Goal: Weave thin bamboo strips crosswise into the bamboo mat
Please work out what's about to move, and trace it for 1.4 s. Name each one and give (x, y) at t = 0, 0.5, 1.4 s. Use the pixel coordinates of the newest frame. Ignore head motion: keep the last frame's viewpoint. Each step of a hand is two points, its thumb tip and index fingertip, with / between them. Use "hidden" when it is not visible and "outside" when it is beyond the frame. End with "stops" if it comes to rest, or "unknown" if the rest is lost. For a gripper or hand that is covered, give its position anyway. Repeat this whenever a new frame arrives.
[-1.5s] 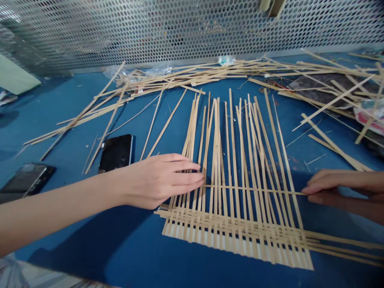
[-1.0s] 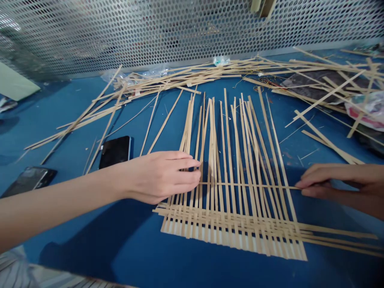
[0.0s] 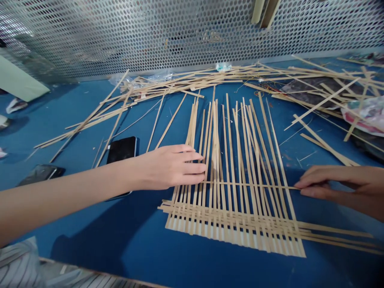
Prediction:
left hand: (190, 173)/(202, 178) (206, 171)/(204, 176) (203, 167)/(205, 175)

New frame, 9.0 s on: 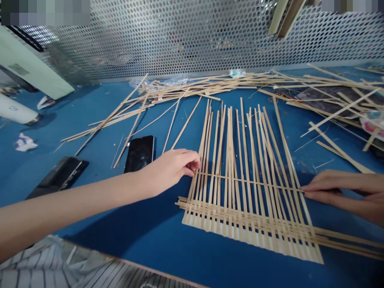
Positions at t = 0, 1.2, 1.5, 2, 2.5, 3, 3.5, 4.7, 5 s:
thin bamboo weaving strip: (264, 184) (263, 197) (260, 205) (258, 211) (266, 208) (272, 208) (274, 210) (235, 203) (232, 206)
partly woven bamboo mat: (243, 192) (243, 190) (241, 193) (243, 193) (238, 180) (240, 178) (241, 180) (237, 186) (235, 186)
left hand: (190, 167)/(195, 172) (231, 263)/(218, 187) (230, 255)/(217, 196) (230, 246)/(216, 210) (269, 264)/(255, 206) (285, 252)/(264, 211) (295, 257)/(264, 211) (209, 233)/(192, 195) (210, 233)/(192, 198)
right hand: (311, 198)/(308, 190) (248, 238)/(262, 198) (245, 233)/(265, 210) (244, 247)/(265, 220) (324, 222)/(316, 213) (338, 220)/(323, 223) (305, 256)/(309, 226) (230, 241)/(241, 214) (229, 239)/(241, 215)

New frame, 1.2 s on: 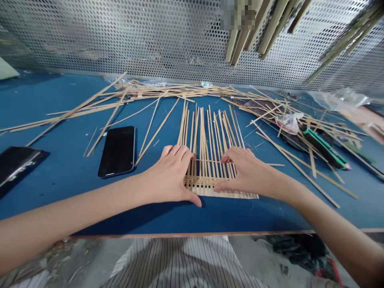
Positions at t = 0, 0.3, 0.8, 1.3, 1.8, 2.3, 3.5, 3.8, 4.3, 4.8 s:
thin bamboo weaving strip: (223, 162) (222, 168) (221, 172) (227, 172) (230, 171) (231, 172) (206, 171) (204, 172) (204, 173) (201, 174)
partly woven bamboo mat: (211, 160) (210, 162) (211, 162) (208, 156) (210, 154) (210, 155) (207, 158) (206, 158) stops
left hand: (204, 209)/(194, 163) (203, 206)/(193, 169) (204, 200)/(193, 178) (228, 204)/(220, 171) (238, 195)/(226, 175) (243, 197)/(226, 174) (187, 195)/(173, 170) (188, 195)/(173, 172) (191, 201)/(183, 170) (192, 193)/(184, 175)
right hand: (215, 190)/(224, 166) (214, 188)/(225, 172) (213, 198)/(225, 178) (256, 172)/(254, 170) (263, 170)/(257, 175) (248, 195)/(249, 175) (204, 198)/(211, 177) (203, 195)/(210, 178) (193, 206)/(199, 173) (194, 192)/(196, 179)

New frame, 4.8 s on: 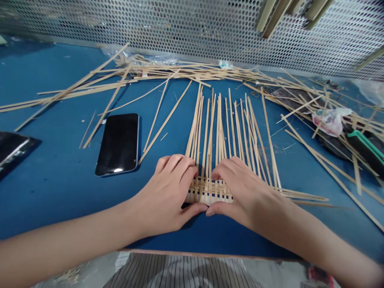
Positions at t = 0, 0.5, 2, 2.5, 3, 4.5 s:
thin bamboo weaving strip: (219, 182) (221, 183) (256, 183) (260, 183) stops
left hand: (207, 204)/(198, 180) (209, 215)/(199, 180) (267, 224)/(263, 185) (272, 208)/(274, 186) (271, 207)/(274, 183) (281, 209)/(269, 187)
right hand: (210, 205)/(213, 187) (208, 234)/(216, 186) (280, 211)/(282, 179) (278, 214)/(286, 192) (284, 215)/(287, 190) (292, 208)/(296, 193)

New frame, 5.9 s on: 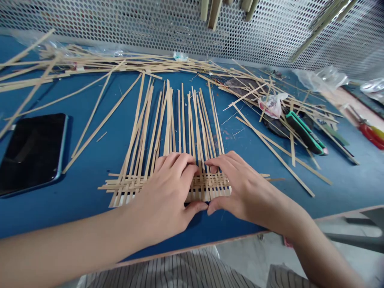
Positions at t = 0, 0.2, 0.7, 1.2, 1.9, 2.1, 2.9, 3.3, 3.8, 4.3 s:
thin bamboo weaving strip: (201, 175) (201, 175) (205, 174) (216, 174) (190, 177) (190, 177) (188, 180) (186, 179) (183, 179) (162, 178)
partly woven bamboo mat: (174, 152) (174, 152) (174, 153) (172, 154) (181, 157) (181, 157) (173, 156) (173, 154) (171, 155) (169, 155)
left hand: (205, 198)/(199, 177) (204, 198)/(199, 179) (211, 209)/(206, 175) (225, 197)/(218, 175) (153, 200)/(159, 181) (109, 181)/(121, 173) (104, 185)/(113, 184) (105, 184)/(114, 181) (105, 184)/(116, 181) (104, 187)/(111, 178)
right hand: (206, 208)/(207, 168) (207, 205)/(207, 168) (226, 207)/(224, 162) (231, 195)/(233, 175) (237, 204)/(231, 178) (235, 200)/(229, 177) (120, 201)/(123, 187) (124, 198)/(121, 185) (125, 198)/(122, 171) (136, 180)/(122, 168)

